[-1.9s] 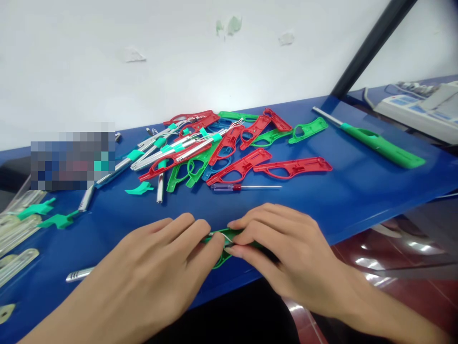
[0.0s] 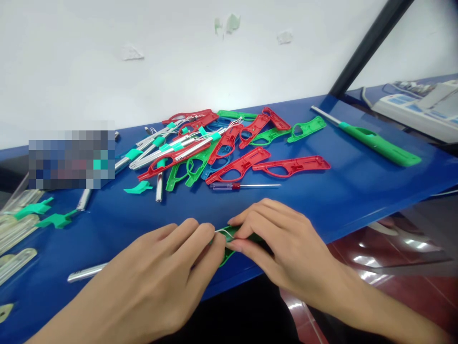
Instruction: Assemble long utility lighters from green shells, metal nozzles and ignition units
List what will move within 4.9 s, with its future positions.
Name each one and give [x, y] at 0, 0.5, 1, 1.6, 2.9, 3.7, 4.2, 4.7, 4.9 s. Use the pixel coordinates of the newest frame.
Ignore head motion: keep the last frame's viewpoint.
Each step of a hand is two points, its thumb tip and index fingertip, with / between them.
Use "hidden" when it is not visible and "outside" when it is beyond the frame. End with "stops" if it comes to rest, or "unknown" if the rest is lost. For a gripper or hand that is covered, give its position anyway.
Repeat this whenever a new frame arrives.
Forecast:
green lighter shell half: [235, 241] [236, 242] [236, 243] [225, 246] [223, 250] stops
metal nozzle with white wires: [130, 261] [137, 251] [137, 247] [134, 245] [143, 271] [132, 275] [135, 271] [143, 261] [146, 258]
left hand: [207, 253]/[219, 247] [205, 255]/[220, 244] [187, 264]/[216, 246] [156, 261]/[181, 232] [119, 301]/[164, 259] [155, 271]/[174, 261] [154, 267]/[179, 256] unknown
right hand: [230, 242]/[239, 243] [236, 247]/[231, 246] [234, 250]/[232, 244] [233, 278]/[212, 255] [232, 261]/[213, 255] stops

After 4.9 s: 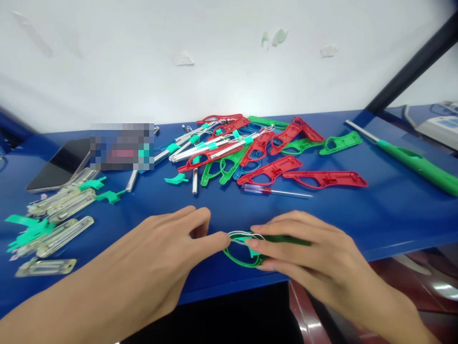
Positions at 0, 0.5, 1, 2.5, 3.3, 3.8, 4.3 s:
metal nozzle with white wires: [185, 240] [186, 239] hidden [173, 249] [180, 239] [180, 239] [176, 234]
left hand: [176, 246]/[222, 250] [176, 245]/[218, 249] [194, 238]/[221, 244] [223, 229]/[227, 232] [229, 229]/[223, 230] [228, 231]/[221, 234] [213, 233]/[222, 226]

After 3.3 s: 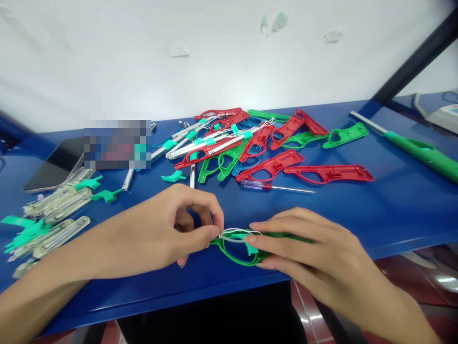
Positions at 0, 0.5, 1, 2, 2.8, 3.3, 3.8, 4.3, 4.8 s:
left hand: [227, 228]/[221, 229] [225, 230]/[218, 234] [210, 233]/[220, 224] [197, 243]/[217, 236] [203, 247]/[217, 234] [213, 249]/[239, 235] [211, 249]/[236, 231] [213, 247]/[242, 230] [218, 250]/[238, 240]
right hand: [266, 256]/[245, 247] [266, 257]/[246, 248] [267, 256]/[246, 246] [266, 256]/[246, 247] [265, 256]/[247, 238] [264, 257]/[256, 248] [266, 255]/[257, 249] [264, 257]/[254, 242] [264, 256]/[254, 233]

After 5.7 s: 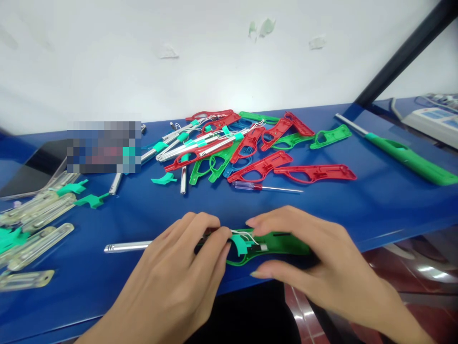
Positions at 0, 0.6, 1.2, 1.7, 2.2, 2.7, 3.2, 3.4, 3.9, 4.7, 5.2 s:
metal nozzle with white wires: [157, 245] [157, 245] [155, 245] [159, 242] [158, 242] [163, 237] [161, 240] [160, 241] [162, 239] [159, 246] [156, 247]
left hand: [220, 249]/[232, 244] [219, 249]/[230, 241] [218, 249]/[229, 239] [218, 256]/[231, 244] [218, 254]/[231, 243] [218, 254]/[231, 244] [219, 255]/[230, 244] [219, 255]/[231, 245] [200, 278]/[233, 249] [190, 253]/[215, 244] [181, 253]/[206, 243]
right hand: [254, 263]/[254, 235] [260, 231]/[252, 239] [262, 231]/[252, 232] [261, 233]/[261, 237] [266, 235]/[259, 246] [267, 244]/[265, 250] [268, 239]/[260, 249] [264, 243]/[256, 249] [279, 263]/[270, 251] [282, 245]/[271, 237] [282, 247]/[274, 235]

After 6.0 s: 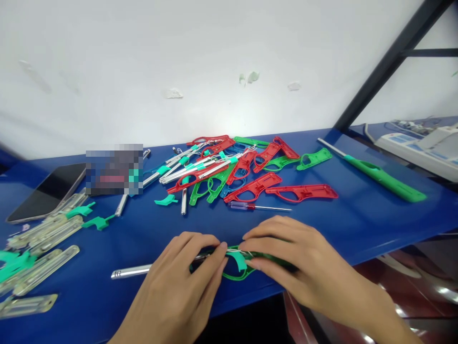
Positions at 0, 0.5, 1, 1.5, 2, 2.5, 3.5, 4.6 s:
left hand: [214, 262]/[231, 255] [213, 266]/[228, 265] [213, 267]/[227, 263] [213, 268]/[226, 261] [212, 267]/[226, 262] [215, 268]/[228, 264] [218, 266]/[231, 263] [197, 259]/[208, 266]
right hand: [250, 262]/[239, 254] [252, 267]/[241, 261] [254, 265]/[242, 260] [260, 258]/[257, 255] [261, 265]/[259, 264] [264, 256]/[259, 257] [265, 255]/[259, 255] [262, 268]/[255, 247]

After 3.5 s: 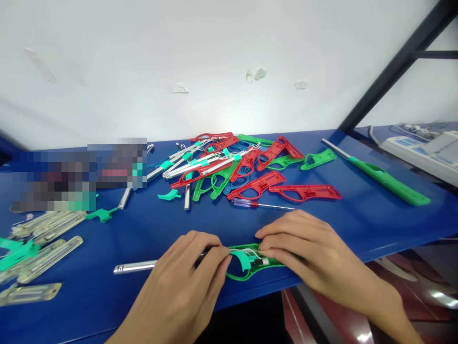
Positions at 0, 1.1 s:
left hand: [221, 261]/[234, 259] [201, 254]/[211, 261]
right hand: [268, 252]/[262, 253] [265, 265]/[258, 244]

